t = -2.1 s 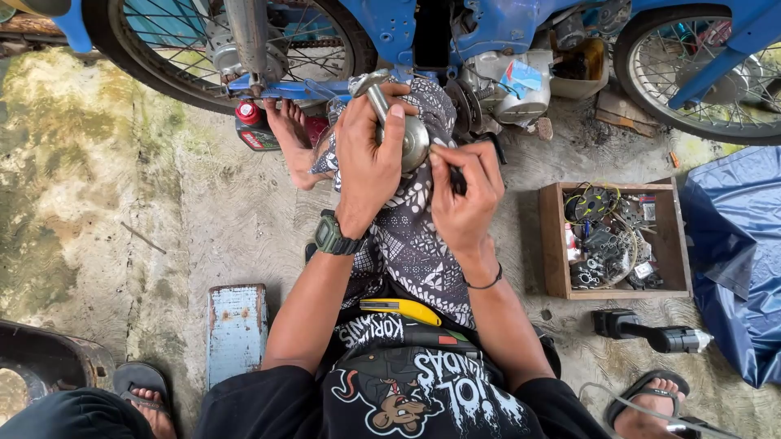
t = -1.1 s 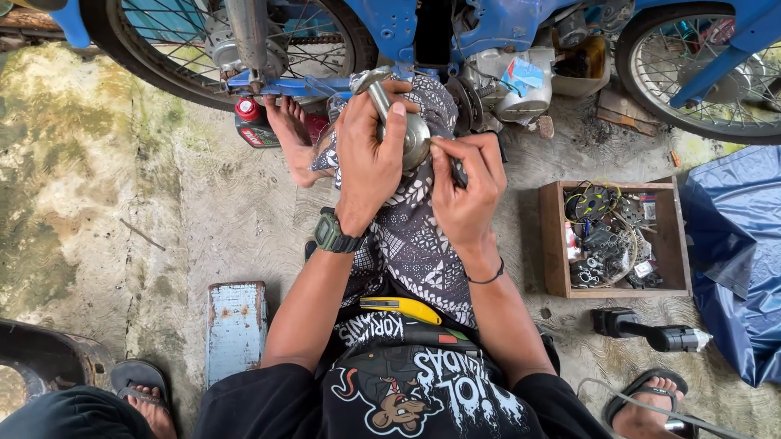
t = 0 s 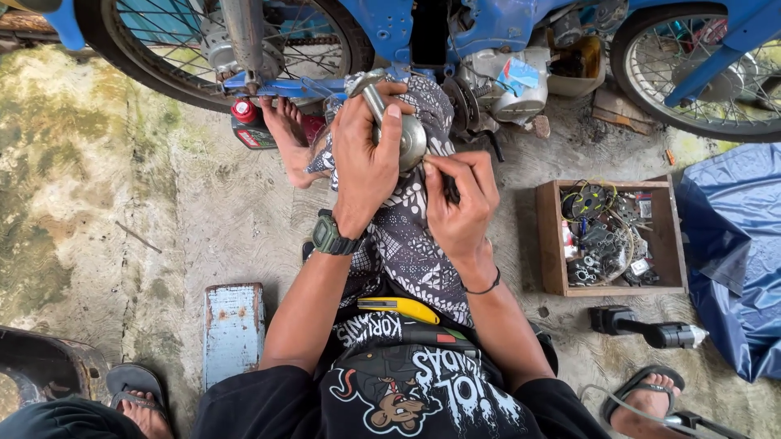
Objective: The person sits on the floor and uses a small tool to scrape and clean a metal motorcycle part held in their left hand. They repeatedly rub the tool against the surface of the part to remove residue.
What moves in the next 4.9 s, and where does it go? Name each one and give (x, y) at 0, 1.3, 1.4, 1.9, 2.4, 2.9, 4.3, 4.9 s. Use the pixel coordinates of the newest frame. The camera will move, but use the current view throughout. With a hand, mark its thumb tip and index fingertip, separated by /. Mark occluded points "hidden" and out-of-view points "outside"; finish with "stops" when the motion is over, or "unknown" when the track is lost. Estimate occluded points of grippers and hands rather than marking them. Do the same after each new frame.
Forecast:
small thin scraper blade: (439, 172) (438, 167) (438, 165) (442, 156) (443, 163) (441, 149) stops
left hand: (393, 105)/(412, 111) (393, 104)/(414, 113) (394, 104)/(412, 111) (395, 104)/(414, 114) (399, 108)/(415, 116) (401, 108)/(418, 118) (408, 108)/(421, 120) (411, 108)/(422, 124)
right hand: (428, 166)/(430, 156) (433, 159)/(424, 157) (429, 160)/(430, 151) (434, 147)/(432, 139) (436, 153)/(429, 148) (436, 136)/(426, 134) (437, 147)/(429, 146) (436, 145)/(431, 140)

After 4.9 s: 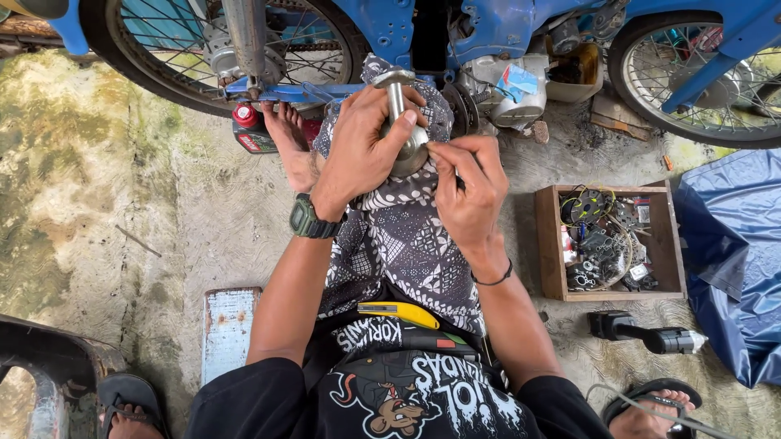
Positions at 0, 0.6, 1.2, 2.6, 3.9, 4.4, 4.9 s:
small thin scraper blade: (437, 154) (438, 148) (437, 139) (438, 134) (423, 140) (415, 159) (422, 148)
left hand: (412, 111)/(422, 127) (409, 110)/(421, 120) (413, 114)/(421, 124) (407, 109)/(420, 124) (402, 106)/(415, 124) (397, 101)/(411, 124) (388, 100)/(408, 115)
right hand: (436, 148)/(432, 143) (439, 143)/(432, 137) (436, 136)/(432, 132) (443, 132)/(435, 130) (426, 144)/(433, 148) (418, 168)/(424, 168) (425, 157)/(431, 162)

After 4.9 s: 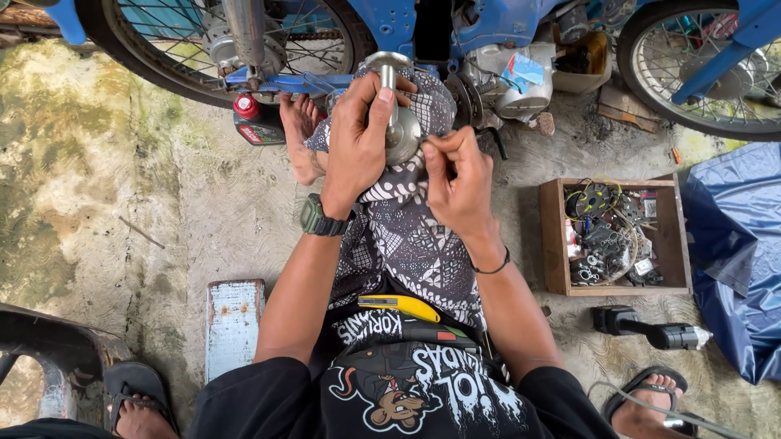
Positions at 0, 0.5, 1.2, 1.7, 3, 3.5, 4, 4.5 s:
silver metal flanged pipe part: (393, 109) (389, 109) (386, 105) (383, 104) (380, 103) (374, 98) stops
small thin scraper blade: (423, 139) (419, 146) (424, 137) (421, 139) (409, 151) (410, 134) (409, 125) (405, 138)
left hand: (387, 89)/(409, 105) (382, 88)/(406, 102) (378, 84)/(400, 101) (374, 83)/(403, 91) (363, 82)/(396, 83) (353, 73)/(391, 89) stops
right hand: (426, 148)/(433, 153) (420, 156)/(426, 159) (428, 144)/(434, 150) (426, 147)/(433, 151) (415, 155)/(421, 157) (416, 140)/(424, 143) (414, 137)/(424, 140) (410, 146)/(419, 146)

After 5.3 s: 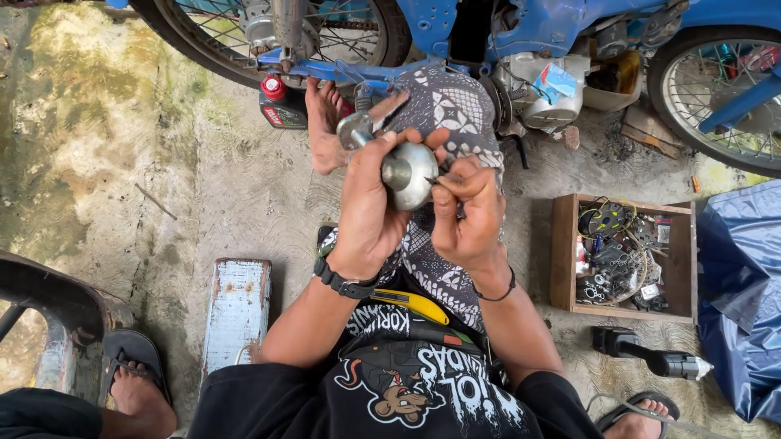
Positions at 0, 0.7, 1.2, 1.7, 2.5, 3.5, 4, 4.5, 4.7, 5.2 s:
small thin scraper blade: (432, 180) (421, 191) (426, 184) (426, 183) (431, 180) (443, 185) (445, 188) (436, 197) (436, 196) (442, 192)
left hand: (395, 133)/(418, 138) (376, 122)/(387, 145) (380, 125)/(386, 147) (382, 125)/(387, 151) (382, 125)/(391, 148) (381, 132)/(397, 155) (382, 135)/(400, 157) (383, 135)/(404, 159) stops
right hand: (443, 186)/(448, 192) (421, 200)/(434, 206) (432, 188)/(436, 192) (434, 188)/(439, 194) (437, 186)/(439, 193) (446, 188)/(452, 196) (444, 194)/(450, 203) (436, 203)/(443, 209) (437, 204)/(443, 211) (444, 201)/(446, 208)

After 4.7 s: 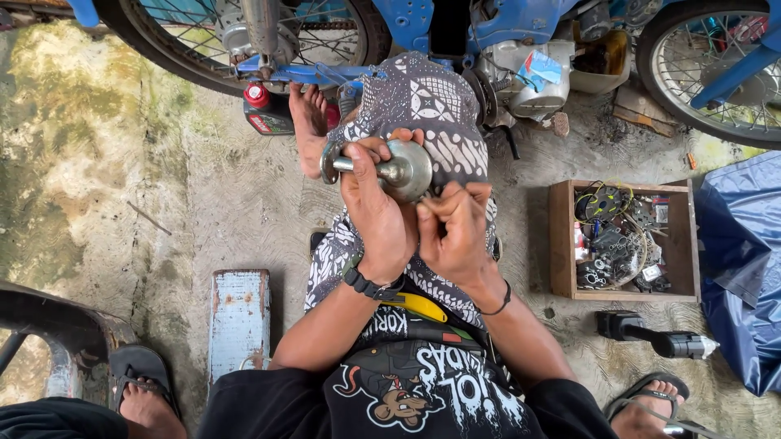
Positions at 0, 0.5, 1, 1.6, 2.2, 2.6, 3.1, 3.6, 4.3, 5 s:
silver metal flanged pipe part: (384, 169) (385, 168) (389, 170) (393, 174) (399, 169) (403, 142) stops
small thin scraper blade: (422, 198) (428, 193) (435, 190) (432, 199) (444, 150) (451, 139) (446, 142) (448, 130) stops
left hand: (357, 143)/(382, 164) (356, 148)/(386, 165) (358, 164)/(378, 166) (377, 168)/(380, 173) (409, 183)/(416, 138) (423, 151)/(427, 118) (417, 140)/(426, 105) stops
right hand: (424, 206)/(430, 213) (430, 202)/(433, 209) (444, 198)/(444, 205) (427, 206)/(437, 216) (455, 155)/(457, 162) (462, 145)/(459, 148) (452, 151)/(457, 155) (454, 137)/(456, 143) (451, 136)/(453, 143) (452, 142)/(452, 152)

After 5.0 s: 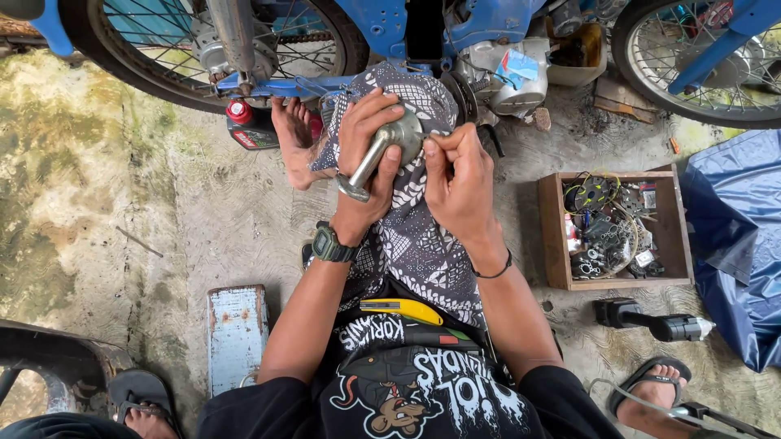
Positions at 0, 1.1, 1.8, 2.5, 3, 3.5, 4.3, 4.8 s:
small thin scraper blade: (427, 135) (424, 142) (424, 145) (421, 147) (425, 141) (424, 147) (424, 151) (430, 135)
right hand: (432, 143)/(433, 153) (430, 153)/(430, 161) (431, 154)/(434, 164) (430, 155)/(429, 163) (433, 149)/(430, 155) (433, 155)/(429, 161) (433, 159)/(432, 166) (437, 144)/(438, 153)

